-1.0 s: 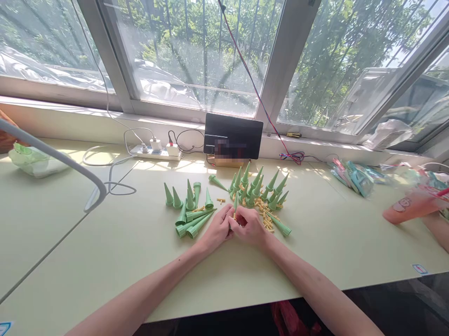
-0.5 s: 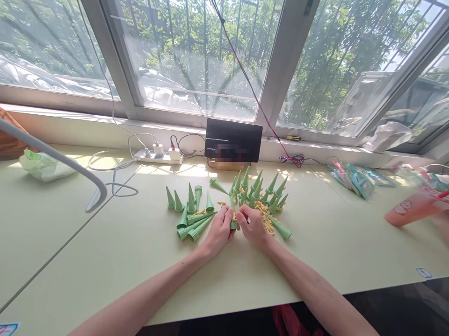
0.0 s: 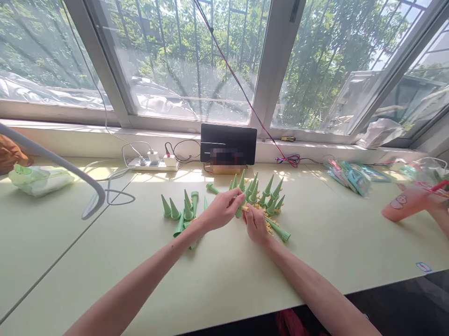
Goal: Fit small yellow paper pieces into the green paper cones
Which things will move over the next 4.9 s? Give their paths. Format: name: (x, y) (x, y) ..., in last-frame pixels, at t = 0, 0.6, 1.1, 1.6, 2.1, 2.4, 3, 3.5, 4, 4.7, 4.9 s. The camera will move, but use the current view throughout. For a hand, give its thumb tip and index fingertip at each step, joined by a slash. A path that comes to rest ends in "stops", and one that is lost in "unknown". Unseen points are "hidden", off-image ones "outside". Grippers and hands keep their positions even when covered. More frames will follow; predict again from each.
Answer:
green paper cone with yellow pieces: (241, 198) (222, 185) (218, 186) (221, 192) (224, 193) (221, 194) (218, 193) (219, 188) (220, 183) (229, 165) (241, 165)
left hand: (245, 195)/(239, 206) (219, 188)/(204, 199) (211, 190)/(199, 199) (216, 194)/(204, 204) (220, 196)/(207, 204) (222, 198)/(208, 201) (219, 199)/(209, 200) (216, 194)/(206, 200) (210, 192)/(204, 198) (224, 172)/(215, 185) (234, 175)/(228, 187)
right hand: (247, 207)/(245, 220) (237, 211)/(239, 218) (235, 215)/(234, 221) (242, 212)/(241, 215) (241, 213)/(238, 215) (232, 226)/(228, 231) (199, 232)/(191, 221) (209, 221)/(202, 228) (208, 220)/(205, 227) (214, 214)/(204, 217) (227, 217)/(212, 214)

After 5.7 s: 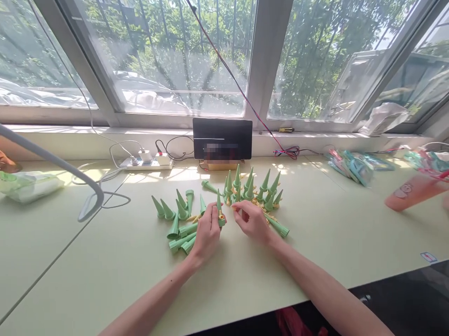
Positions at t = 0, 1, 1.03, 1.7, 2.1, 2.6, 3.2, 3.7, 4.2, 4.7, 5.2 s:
left hand: (219, 207)/(225, 206) (227, 213)/(228, 208) (228, 214)/(228, 207) (230, 220)/(230, 206) (231, 222)/(231, 208) (231, 221)/(231, 208) (232, 223)/(235, 209) (229, 219)/(229, 204) (230, 220)/(230, 204) stops

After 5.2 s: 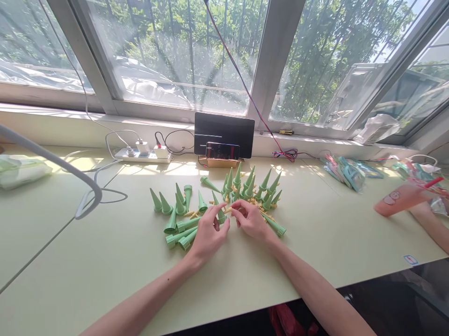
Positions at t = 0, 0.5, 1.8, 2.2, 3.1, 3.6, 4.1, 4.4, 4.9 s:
right hand: (232, 210)/(231, 211) (232, 210)/(233, 215) (230, 210)/(233, 217) (230, 211)/(234, 220) (229, 212)/(230, 214) (229, 211)/(235, 222) (230, 212)/(235, 221) (229, 213)/(230, 213) (229, 212)/(232, 218)

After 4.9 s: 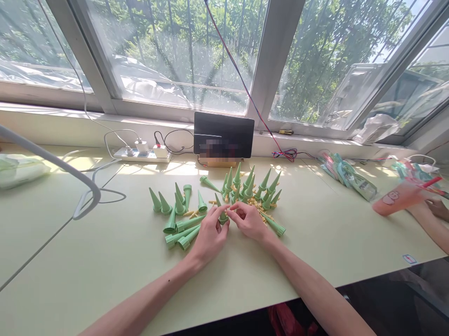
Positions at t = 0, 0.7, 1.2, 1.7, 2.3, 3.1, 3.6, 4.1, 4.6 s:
right hand: (229, 212)/(231, 217) (228, 213)/(230, 217) (229, 212)/(231, 217) (229, 213)/(230, 216) (228, 213)/(236, 224) (228, 215)/(230, 216) (229, 212)/(233, 219) (230, 210)/(239, 222) (230, 210)/(239, 222)

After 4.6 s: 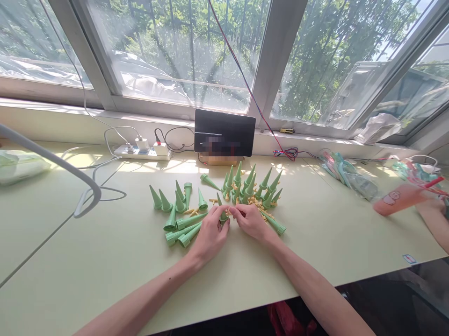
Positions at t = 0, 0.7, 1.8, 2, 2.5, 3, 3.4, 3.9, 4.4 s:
right hand: (230, 209)/(239, 221) (228, 213)/(230, 216) (228, 214)/(231, 219) (229, 212)/(237, 223) (229, 213)/(231, 218) (229, 215)/(229, 215) (230, 215)/(232, 219) (229, 216)/(228, 215) (229, 216)/(233, 221)

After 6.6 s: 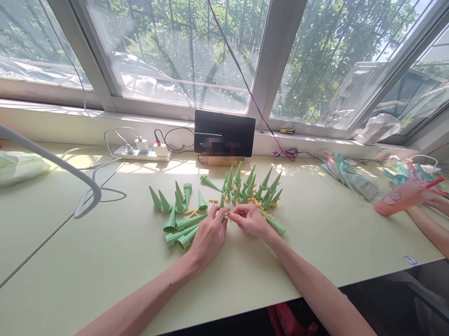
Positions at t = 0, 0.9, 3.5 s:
green paper cone with yellow pieces: (222, 205) (227, 214) hidden
left hand: (226, 219)/(232, 212) (226, 225)/(237, 217) (241, 245)/(238, 257)
right hand: (227, 215)/(233, 223) (232, 209)/(231, 213) (207, 188)/(201, 186)

